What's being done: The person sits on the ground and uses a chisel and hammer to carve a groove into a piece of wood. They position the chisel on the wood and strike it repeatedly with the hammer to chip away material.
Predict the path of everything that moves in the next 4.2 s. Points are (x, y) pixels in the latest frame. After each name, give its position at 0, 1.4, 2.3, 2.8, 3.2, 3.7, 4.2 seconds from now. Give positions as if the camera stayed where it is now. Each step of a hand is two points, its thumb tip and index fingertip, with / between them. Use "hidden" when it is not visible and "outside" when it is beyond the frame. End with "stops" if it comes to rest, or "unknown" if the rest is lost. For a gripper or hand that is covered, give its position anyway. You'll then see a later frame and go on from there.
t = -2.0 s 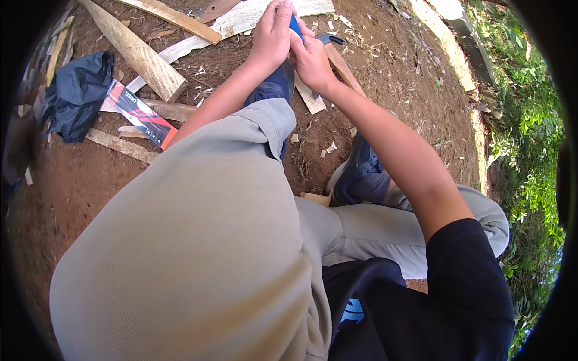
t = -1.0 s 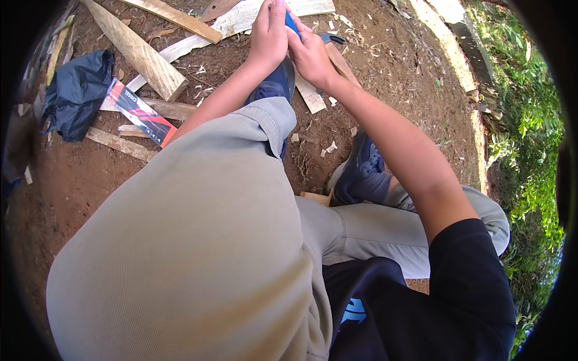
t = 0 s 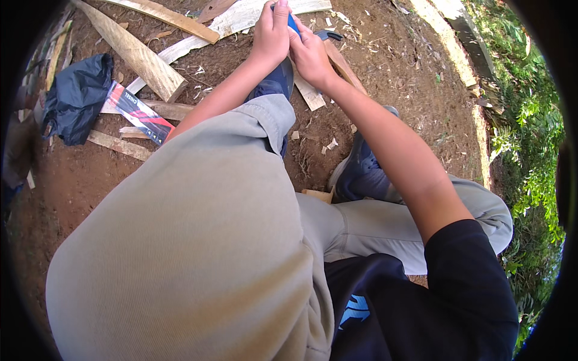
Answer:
blue-handled chisel: (303, 43) (315, 48) (312, 48) (333, 30) (332, 46) (325, 43) (323, 44)
left hand: (278, 3)/(285, 12) (312, 24)/(313, 29) (263, 9)/(284, 18) stops
right hand: (287, 31)/(286, 23) (305, 37)/(297, 40) (303, 23)/(301, 45) outside/(328, 24) (338, 20)/(326, 40) (323, 17)/(317, 41) (322, 17)/(314, 42)

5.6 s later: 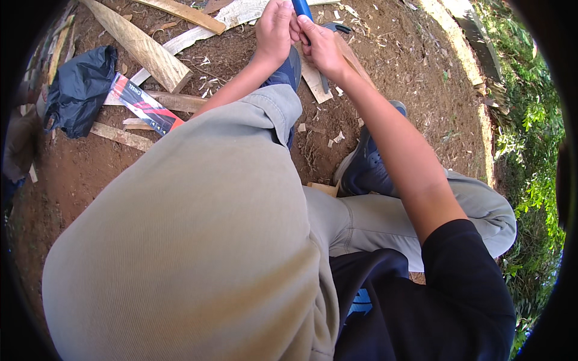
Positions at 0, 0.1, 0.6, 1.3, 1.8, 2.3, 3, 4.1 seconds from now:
blue-handled chisel: (314, 43) (318, 42) (324, 39) (328, 42) (328, 54) outside (361, 23) (377, 41)
left hand: (285, 6)/(291, 13) (296, 9)/(297, 16) (315, 16)/(313, 13) (318, 18)/(315, 15) (330, 24)/(321, 22) (305, 17)/(312, 25) (352, 23)/(333, 17) (355, 43)/(344, 47)
right hand: (303, 17)/(303, 42) (308, 15)/(306, 40) (320, 14)/(313, 38) (323, 14)/(319, 38) (326, 24)/(319, 44) outside outside/(380, 1) (399, 4)/(398, 21)

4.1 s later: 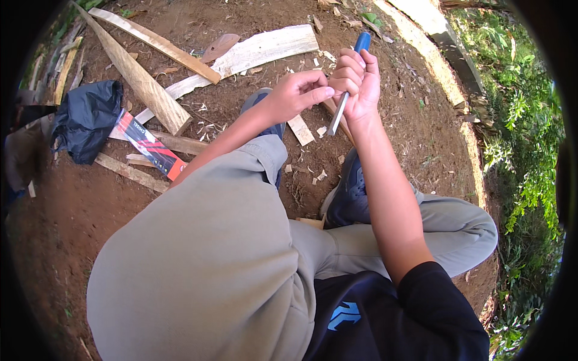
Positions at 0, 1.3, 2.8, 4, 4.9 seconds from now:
blue-handled chisel: (348, 87) (351, 90) (343, 78) (338, 177) (327, 172)
left hand: (329, 91)/(320, 95) (341, 87)/(331, 97) (337, 96)/(333, 76) (283, 60)/(285, 68) (269, 60)/(276, 66)
right hand: (367, 49)/(366, 66) (362, 53)/(364, 67) (348, 53)/(340, 60) (336, 178)/(344, 189) (325, 171)/(325, 186)

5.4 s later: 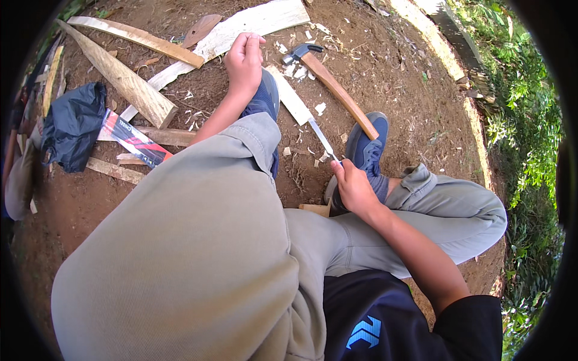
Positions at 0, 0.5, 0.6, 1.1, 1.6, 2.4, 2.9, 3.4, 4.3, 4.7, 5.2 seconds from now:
blue-handled chisel: (338, 162) (325, 149) (326, 145) (337, 159) (326, 148) (329, 149) (335, 161) (335, 162) (337, 159) stops
right hand: (335, 162)/(342, 173) (321, 147)/(328, 158) (324, 148)/(330, 159) (334, 160)/(342, 170) (322, 148)/(322, 164) (326, 152)/(334, 162) (333, 161)/(341, 172) stops

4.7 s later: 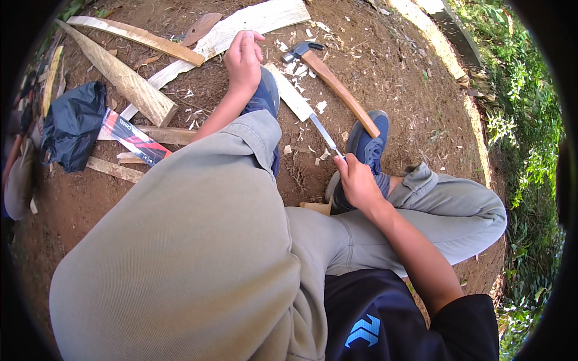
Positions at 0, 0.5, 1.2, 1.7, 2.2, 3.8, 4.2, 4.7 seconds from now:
blue-handled chisel: (340, 156) (338, 156) (348, 148) (348, 148) (345, 144) (338, 140) (336, 137) (341, 136)
right hand: (338, 158)/(346, 168) (335, 158)/(342, 168) (345, 151)/(354, 163) (347, 150)/(356, 164) (344, 144)/(354, 160) (337, 139)/(344, 160) (338, 136)/(345, 155) (340, 135)/(349, 154)

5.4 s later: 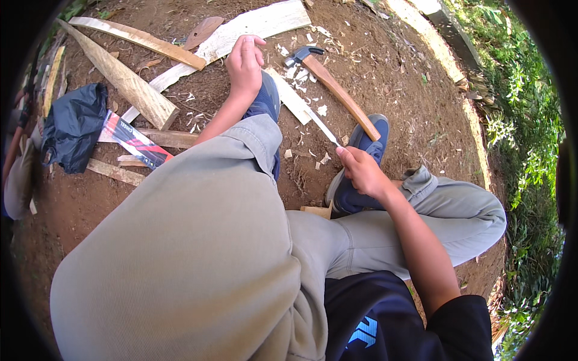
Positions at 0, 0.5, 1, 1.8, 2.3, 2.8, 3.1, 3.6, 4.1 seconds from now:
blue-handled chisel: (340, 148) (329, 149) (340, 149) (337, 149) (324, 150) (338, 149) (335, 146) (356, 134) (353, 119)
left hand: (246, 39)/(263, 45) (246, 38)/(263, 45) (245, 39)/(262, 46) (246, 39)/(263, 45) (247, 39)/(263, 45) (246, 39)/(263, 46) (246, 39)/(263, 45) (246, 40)/(261, 47) (257, 44)/(260, 48)
right hand: (339, 147)/(347, 166) (327, 148)/(332, 165) (337, 151)/(347, 161) (335, 151)/(345, 162) (324, 150)/(328, 168) (336, 151)/(345, 162) (331, 146)/(341, 161) (359, 131)/(353, 151) (358, 136)/(360, 132)

